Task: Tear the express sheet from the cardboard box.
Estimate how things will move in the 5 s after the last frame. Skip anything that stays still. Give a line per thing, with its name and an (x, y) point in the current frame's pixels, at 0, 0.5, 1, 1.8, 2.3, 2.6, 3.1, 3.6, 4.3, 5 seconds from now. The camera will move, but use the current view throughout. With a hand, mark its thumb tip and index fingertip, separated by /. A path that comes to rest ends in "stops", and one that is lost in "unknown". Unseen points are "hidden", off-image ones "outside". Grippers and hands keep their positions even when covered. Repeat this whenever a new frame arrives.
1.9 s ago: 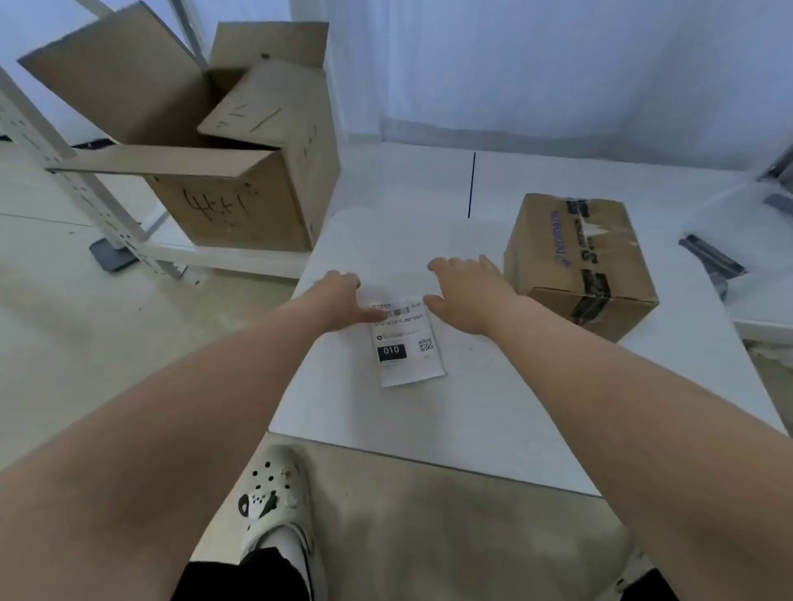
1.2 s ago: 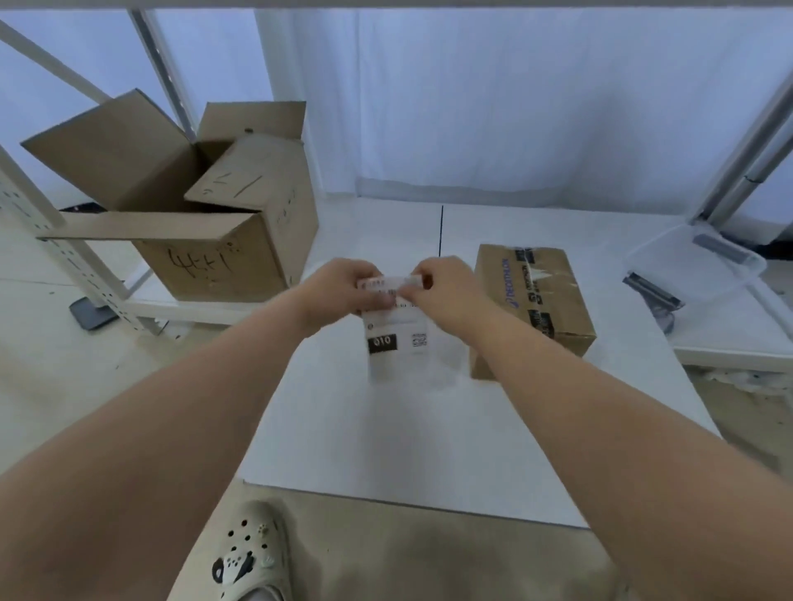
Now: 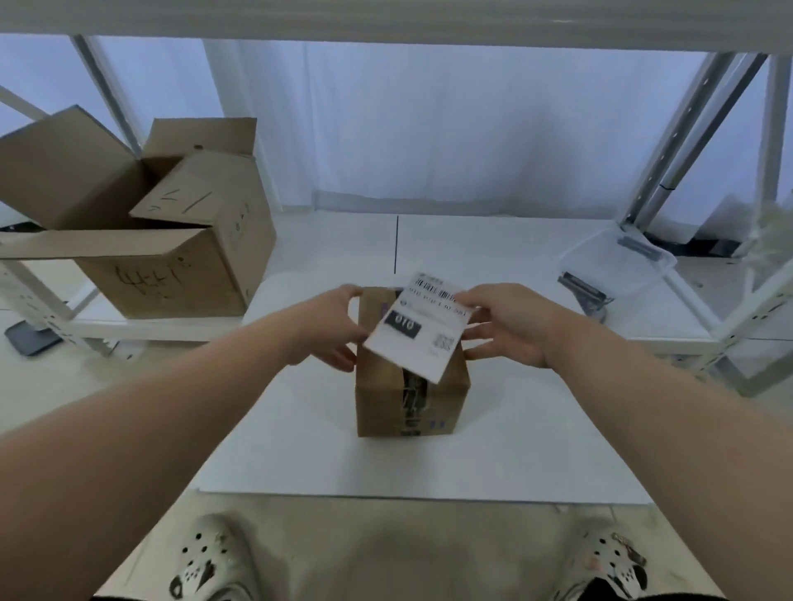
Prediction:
white printed shipping label: (421, 326) (414, 347) (406, 322) (396, 316) (398, 316) (399, 314) (397, 309) (404, 298) (388, 278) (389, 282)
small taped Decathlon cardboard box: (410, 372) (392, 385) stops
left hand: (382, 340)/(367, 292) (369, 275)/(375, 305) (380, 267)/(381, 284) (386, 274)/(393, 280) (386, 274)/(393, 281) (389, 274)/(391, 281) (388, 272)/(384, 278) (389, 274)/(387, 281) (387, 276)/(384, 280) (380, 288)/(378, 285)
right hand: (454, 299)/(444, 309) (408, 295)/(404, 291) (382, 281)/(383, 276) (391, 274)/(386, 277) (391, 274)/(390, 280) (387, 270)/(390, 280) (391, 274)/(389, 281) (392, 279)/(390, 288) (394, 265)/(393, 264) (390, 271)/(398, 273)

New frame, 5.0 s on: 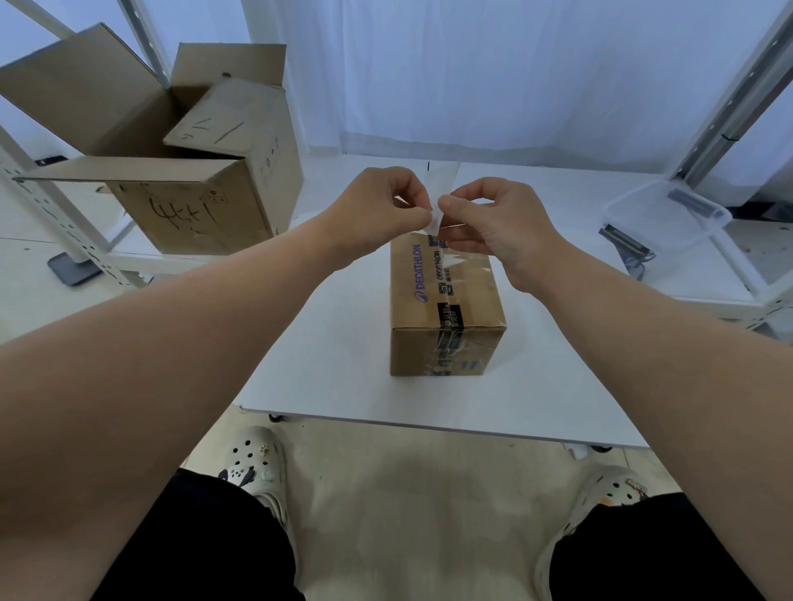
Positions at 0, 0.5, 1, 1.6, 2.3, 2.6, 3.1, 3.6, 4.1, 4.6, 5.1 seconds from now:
white printed shipping label: (437, 211) (433, 207) (434, 209) (429, 217) (435, 226) (430, 227) (427, 202) (416, 222) (408, 208) (415, 203) (420, 205)
left hand: (428, 216)/(425, 214) (434, 212)/(429, 217) (442, 214)/(430, 224) (439, 207)/(432, 212) (439, 214)/(429, 212) (435, 199)/(432, 204) (412, 187)/(407, 188) (416, 190)/(423, 191) (412, 192)/(411, 178) (418, 186)/(423, 187) (418, 204)/(409, 179)
right hand: (440, 199)/(447, 202) (437, 204)/(439, 209) (438, 210)/(442, 214) (435, 217)/(440, 221) (439, 209)/(440, 215) (442, 208)/(445, 210) (460, 200)/(467, 193) (453, 203)/(444, 168) (445, 210)/(447, 204) (455, 202)/(457, 198) (459, 190)/(461, 186)

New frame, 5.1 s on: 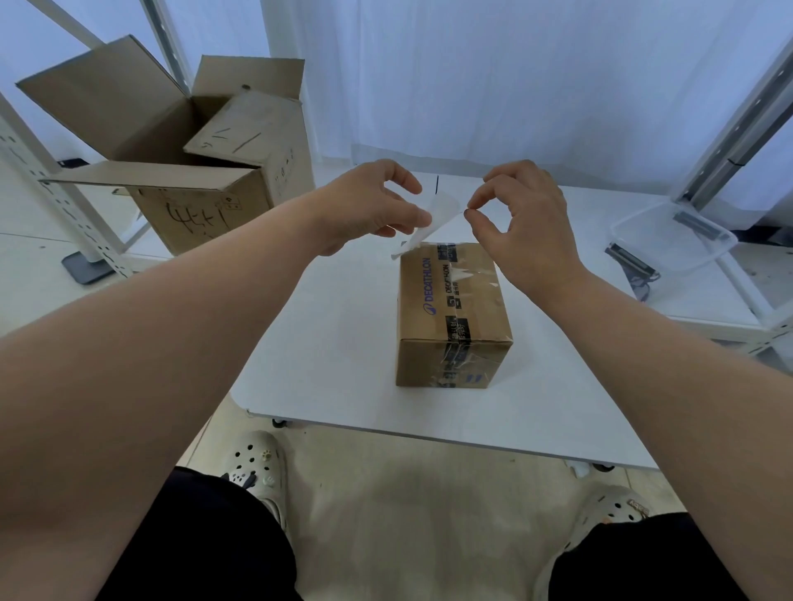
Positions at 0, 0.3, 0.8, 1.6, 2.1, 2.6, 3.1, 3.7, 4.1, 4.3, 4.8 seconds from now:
white printed shipping label: (432, 221) (434, 206) (439, 249) (429, 208) (424, 221) (439, 224) (440, 231) (438, 203) stops
left hand: (430, 219)/(422, 195) (419, 206)/(419, 190) (426, 207)/(433, 210) (413, 205)/(408, 191) (423, 190)/(421, 189) (436, 199)/(427, 209) (420, 183)/(417, 189) (440, 185)/(437, 189) (436, 187)/(410, 170) (424, 195)/(400, 164) (411, 198)/(428, 175)
right hand: (471, 208)/(472, 204) (458, 217)/(474, 209) (462, 205)/(455, 172) (465, 210)/(465, 206) (466, 214)/(470, 209) (483, 208)/(479, 203) (480, 191)/(481, 200) (474, 206)/(494, 183) (476, 200)/(496, 181) (477, 203)/(496, 183) (479, 209)/(470, 194)

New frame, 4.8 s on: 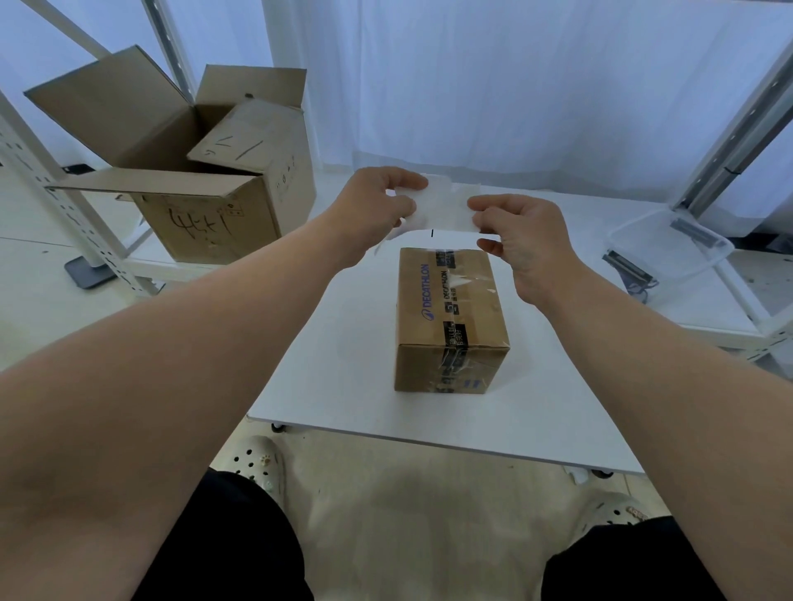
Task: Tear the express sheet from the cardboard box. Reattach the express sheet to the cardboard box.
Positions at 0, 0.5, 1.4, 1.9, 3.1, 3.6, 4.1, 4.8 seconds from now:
white printed shipping label: (440, 208) (429, 209) (442, 207) (446, 201) (461, 201) (487, 213) (478, 176) (381, 199)
translucent label backing sheet: hidden hidden (406, 217) (406, 208) (400, 194) (401, 197) (342, 214) (336, 290)
left hand: (409, 206)/(426, 183) (425, 183)/(430, 192) (402, 140)/(411, 185) (412, 205)/(375, 176) (388, 192)/(377, 165) (376, 191)/(371, 162) (338, 215)/(337, 174) (339, 278)/(329, 269)
right hand: (475, 217)/(467, 202) (470, 215)/(462, 208) (499, 203)/(501, 172) (487, 199)/(482, 191) (504, 203)/(506, 197) (529, 214)/(531, 207) (526, 206)/(537, 190) (404, 212)/(414, 196)

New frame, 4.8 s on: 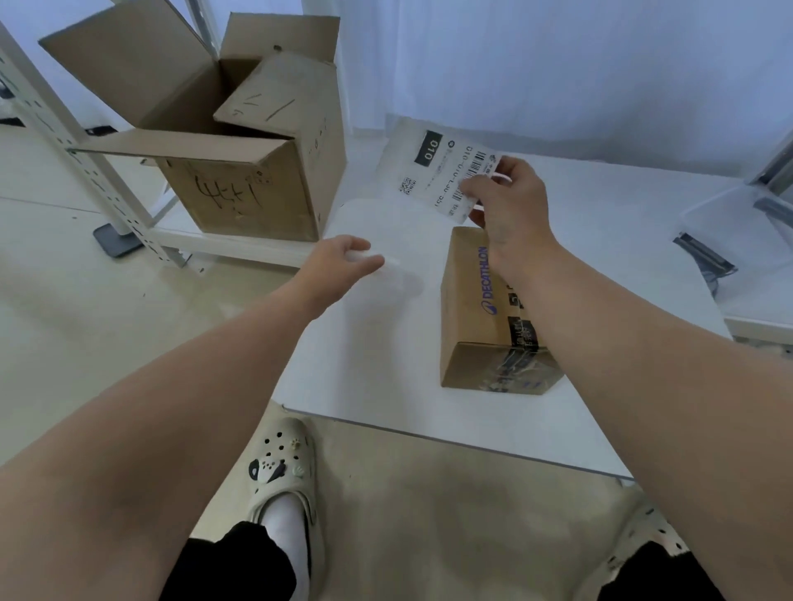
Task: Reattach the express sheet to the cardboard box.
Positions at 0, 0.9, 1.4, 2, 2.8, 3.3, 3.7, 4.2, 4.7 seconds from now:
white printed shipping label: (437, 170) (462, 200) (460, 235) (524, 251) (558, 257) (595, 266) (586, 283) (602, 275) (590, 263)
small taped Decathlon cardboard box: (496, 320) (496, 320) (496, 320) (496, 320) (496, 320) (496, 320) (503, 310) (479, 318) (526, 299)
translucent label backing sheet: (378, 273) (388, 293) (379, 306) (410, 305) stops
left hand: (382, 259)/(369, 249) (380, 284)/(384, 258) (364, 290)/(352, 263) (411, 201)/(415, 203) (505, 209)/(499, 212) (515, 288)/(519, 255) (539, 294)/(482, 235) (505, 295)/(460, 283) (478, 254)/(460, 241)
right hand: (464, 186)/(477, 166) (497, 171)/(505, 164) (482, 210)/(485, 181) (511, 209)/(520, 173) (572, 222)/(570, 225) (598, 239)/(587, 241) (593, 242)/(576, 245) (603, 239)/(583, 239) (591, 223)/(579, 225)

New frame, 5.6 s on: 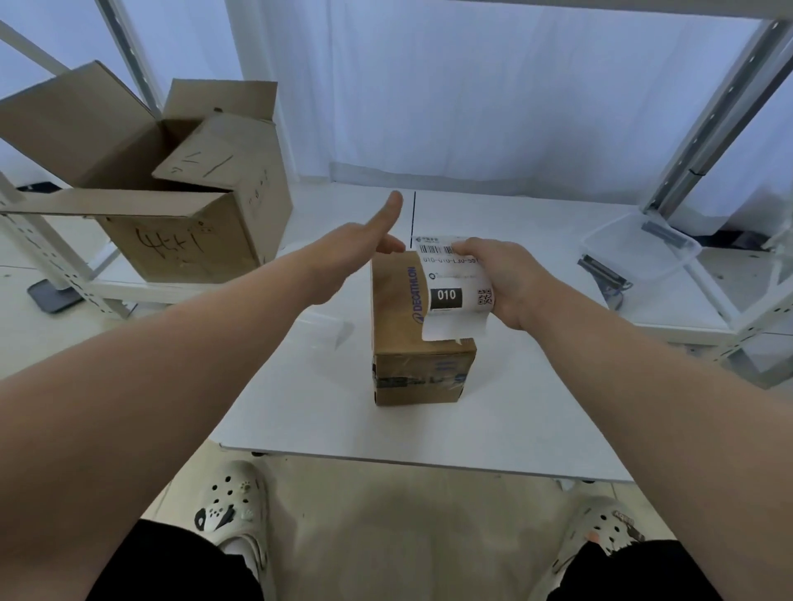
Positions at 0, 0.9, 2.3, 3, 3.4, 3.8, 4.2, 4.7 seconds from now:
white printed shipping label: (452, 288) (426, 273) (421, 292) (421, 294) (416, 281) stops
left hand: (407, 197)/(413, 252) (396, 263)/(415, 266) (400, 250)/(386, 249) (406, 280)/(397, 252) (405, 268)/(397, 236) (407, 274)/(402, 245) (403, 274)/(400, 243) (405, 271)/(398, 238)
right hand: (450, 251)/(447, 255) (430, 262)/(419, 243) (413, 262)/(413, 270) (434, 272)/(449, 254) (437, 269)/(426, 249) (443, 277)/(435, 256) (440, 278)/(433, 253) (441, 276)/(433, 250)

